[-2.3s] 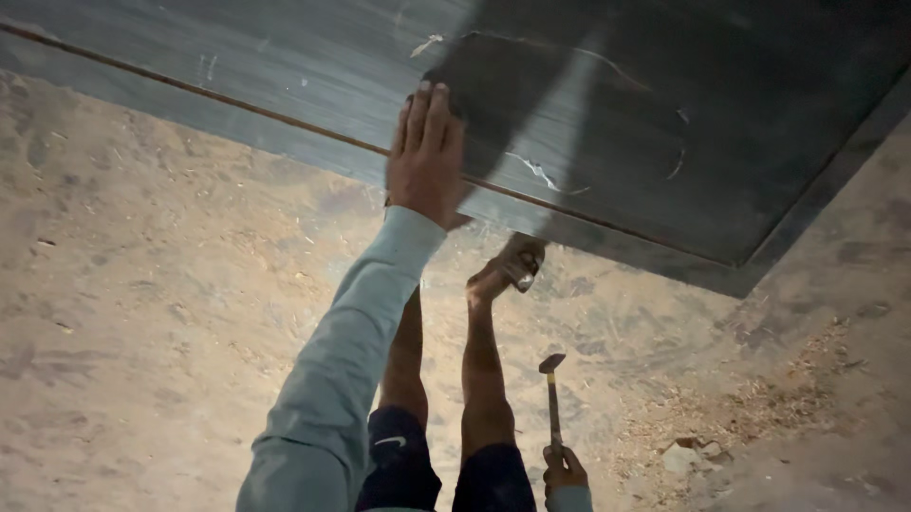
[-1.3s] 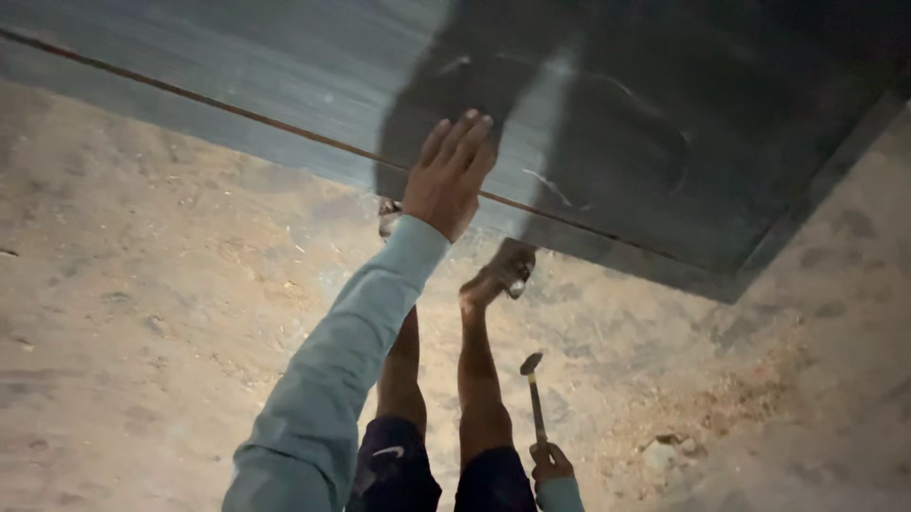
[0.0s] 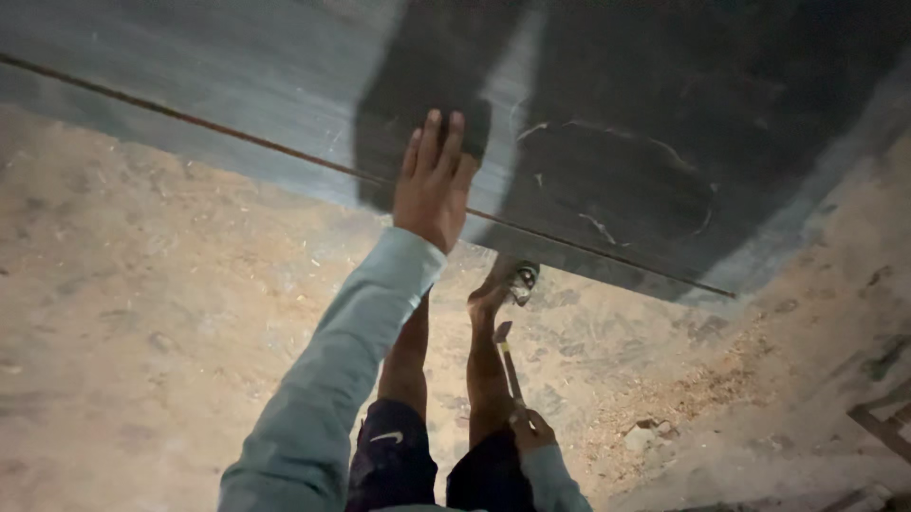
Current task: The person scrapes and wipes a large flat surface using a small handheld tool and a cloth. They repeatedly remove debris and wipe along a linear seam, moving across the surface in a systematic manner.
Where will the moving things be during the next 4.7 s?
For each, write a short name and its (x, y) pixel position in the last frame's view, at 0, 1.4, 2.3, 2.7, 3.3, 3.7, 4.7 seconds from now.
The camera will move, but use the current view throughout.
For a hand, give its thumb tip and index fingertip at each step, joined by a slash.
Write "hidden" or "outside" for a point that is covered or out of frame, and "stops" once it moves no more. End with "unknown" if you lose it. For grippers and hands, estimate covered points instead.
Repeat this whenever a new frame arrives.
hammer with yellow-taped handle: (512, 378) (607, 378) (761, 194) stops
torn clear plastic film: (598, 226) (598, 226) (598, 226) (598, 226) (585, 228) (600, 233) (554, 217)
left hand: (465, 172)/(466, 161) (550, 199)/(558, 191) (389, 86)/(383, 80) (249, 112)/(212, 95) (271, 101)/(235, 95) (260, 98)/(226, 92) (275, 97)/(237, 87)
right hand: (513, 412)/(511, 410) (609, 415)/(616, 406) (604, 250)/(622, 232) (613, 240)/(623, 235) (572, 239)/(581, 248) (496, 233)/(510, 225) (518, 225)/(520, 226)

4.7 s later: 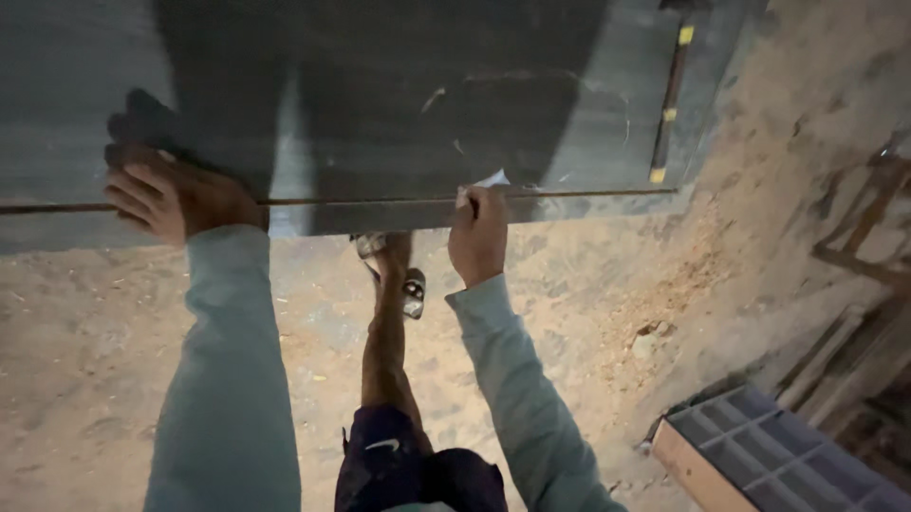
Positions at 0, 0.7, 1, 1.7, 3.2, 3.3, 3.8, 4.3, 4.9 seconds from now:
torn clear plastic film: (492, 179) (513, 178) (510, 167) (463, 177) hidden hidden hidden hidden (432, 154)
left hand: (170, 156)/(125, 159) (174, 164)/(129, 161) (175, 158)/(131, 162) (163, 164)/(126, 157) (166, 164)/(143, 159) (169, 163)/(138, 157) (166, 163)/(141, 158) (167, 163)/(143, 156) (182, 165)/(144, 167)
right hand: (461, 198)/(464, 198) (493, 191)/(510, 176) (497, 180)/(506, 179) (460, 174)/(470, 185) (443, 154)/(452, 148) (441, 157)/(450, 147) (442, 157)/(453, 153) (438, 161)/(455, 139) (435, 166)/(442, 165)

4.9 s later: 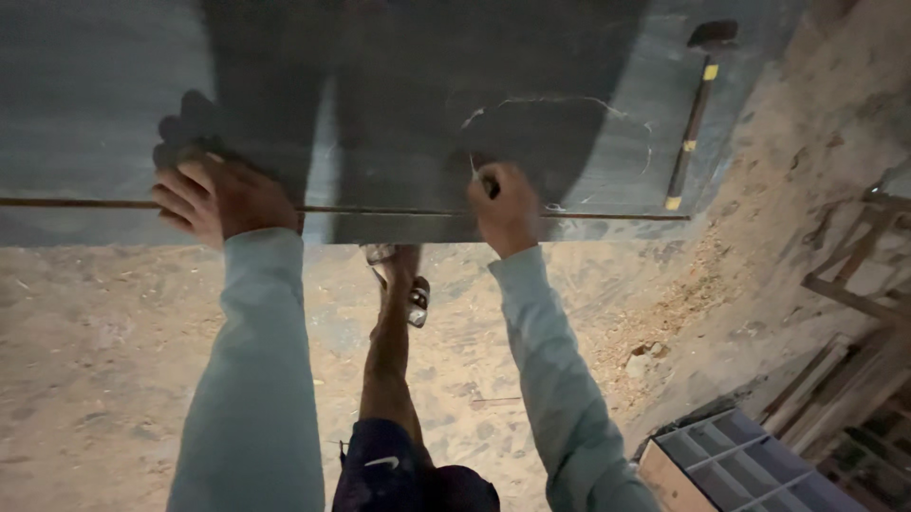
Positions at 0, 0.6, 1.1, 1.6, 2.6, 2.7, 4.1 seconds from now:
torn clear plastic film: (474, 169) (470, 158) (463, 158) (462, 155) (454, 145) (453, 145) (436, 125)
left hand: (230, 166)/(191, 166) (220, 158)/(183, 159) (227, 167)/(196, 162) (220, 164)/(201, 162) (218, 163)/(194, 163) (217, 161)/(190, 161) (212, 146)/(207, 152)
right hand: (475, 180)/(481, 180) (471, 165)/(477, 164) (466, 172)/(473, 170) (460, 166)/(468, 166) (454, 173)/(459, 166) (455, 173)/(462, 167) (427, 124)/(439, 117)

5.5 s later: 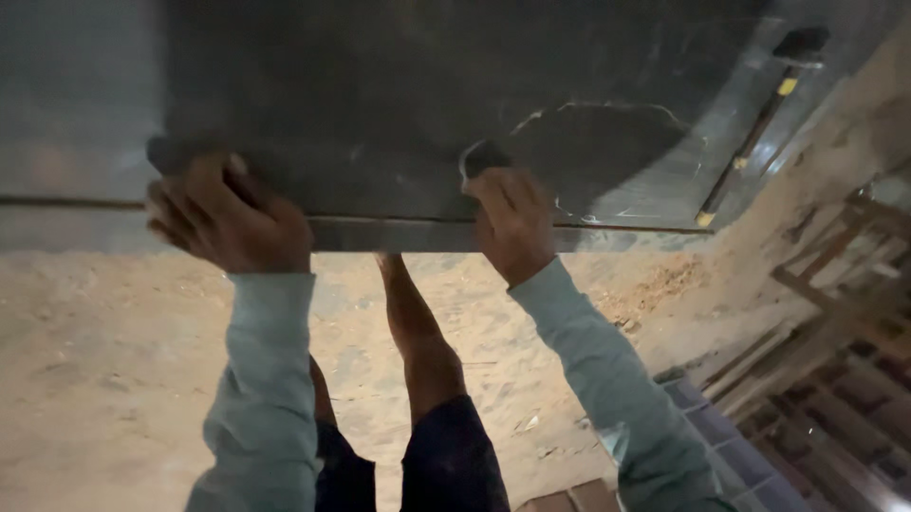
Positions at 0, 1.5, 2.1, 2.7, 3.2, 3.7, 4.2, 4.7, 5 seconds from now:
torn clear plastic film: (465, 162) (512, 212) (508, 214) (521, 212) (521, 212) (507, 213) (459, 181) stops
left hand: (230, 160)/(226, 162) (229, 181)/(212, 170) (229, 182)/(189, 166) (225, 169)/(214, 170) (232, 173)/(226, 174) (232, 179)/(206, 171) (228, 176)/(206, 175) (233, 173)/(224, 172) (228, 172)/(221, 173)
right hand: (487, 198)/(472, 185) (551, 293)/(556, 297) (538, 211)/(531, 203) (550, 406)/(566, 397) (467, 312)/(467, 298) (525, 220)/(524, 216) (538, 357)/(554, 354) (568, 217)/(573, 216) (536, 227)/(546, 231)

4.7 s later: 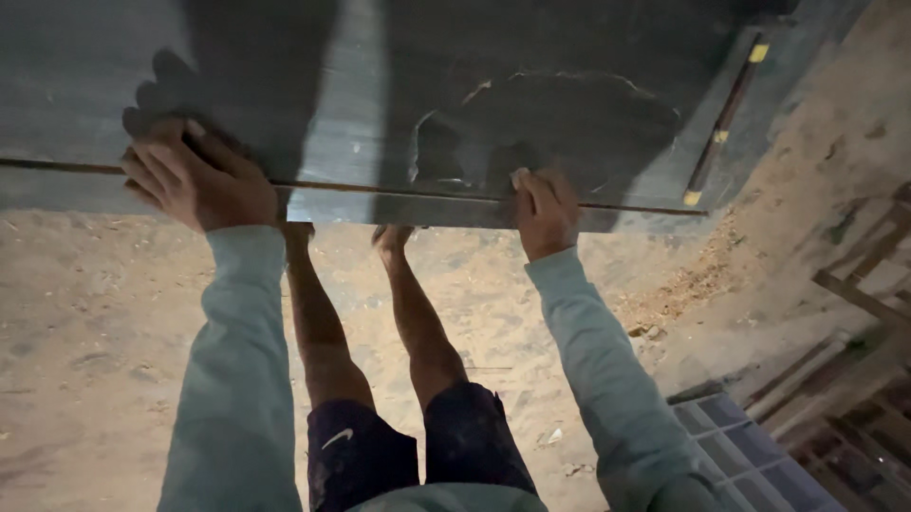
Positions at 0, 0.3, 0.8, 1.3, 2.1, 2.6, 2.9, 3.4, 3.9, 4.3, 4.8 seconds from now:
torn clear plastic film: (416, 149) (416, 149) (416, 149) (416, 149) (416, 149) (416, 149) (414, 136) (391, 145) stops
left hand: (196, 134)/(191, 136) (192, 133)/(189, 137) (189, 134)/(145, 128) (196, 137)/(173, 132) (187, 125)/(179, 126) (185, 125)/(174, 125) (181, 123)/(164, 119) (188, 126)/(167, 122) (190, 126)/(173, 125) (183, 121)/(158, 116) (183, 126)/(164, 122)
right hand: (520, 179)/(523, 176) (495, 193)/(504, 195) (508, 179)/(519, 169) (468, 214)/(479, 191) (373, 324)/(378, 318) (387, 179)/(411, 166) (396, 168)/(405, 167) (418, 152)/(421, 101) (415, 176)/(429, 124) (416, 187)/(435, 127) (421, 166)/(452, 102)

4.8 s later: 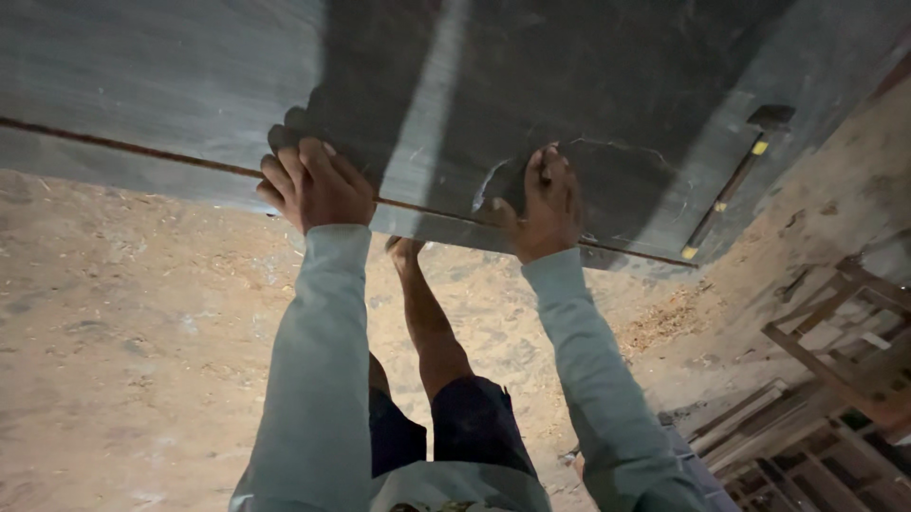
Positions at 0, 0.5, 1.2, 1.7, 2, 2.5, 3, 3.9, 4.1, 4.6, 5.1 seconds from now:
torn clear plastic film: (484, 186) (484, 186) (566, 184) (530, 161) (529, 154) (529, 132) (526, 141) (536, 133) (534, 138) (522, 145) (536, 132)
left hand: (326, 148)/(314, 143) (334, 152)/(315, 142) (334, 157)/(316, 151) (333, 148)/(319, 143) (334, 151)/(316, 146) (329, 145)/(315, 142) (274, 128)/(249, 111) (271, 172)/(291, 150) (272, 173)/(288, 158) (267, 132)/(282, 98) (295, 141)/(301, 133)
right hand: (499, 203)/(537, 158) (556, 154)/(549, 148) (574, 171)/(585, 160) (552, 139)/(551, 148) (558, 142)/(550, 155) (529, 139)/(533, 143) (541, 134)/(544, 139) (552, 131)/(557, 140) (540, 133)/(546, 144) (547, 132)/(540, 140) (531, 139)/(536, 138)

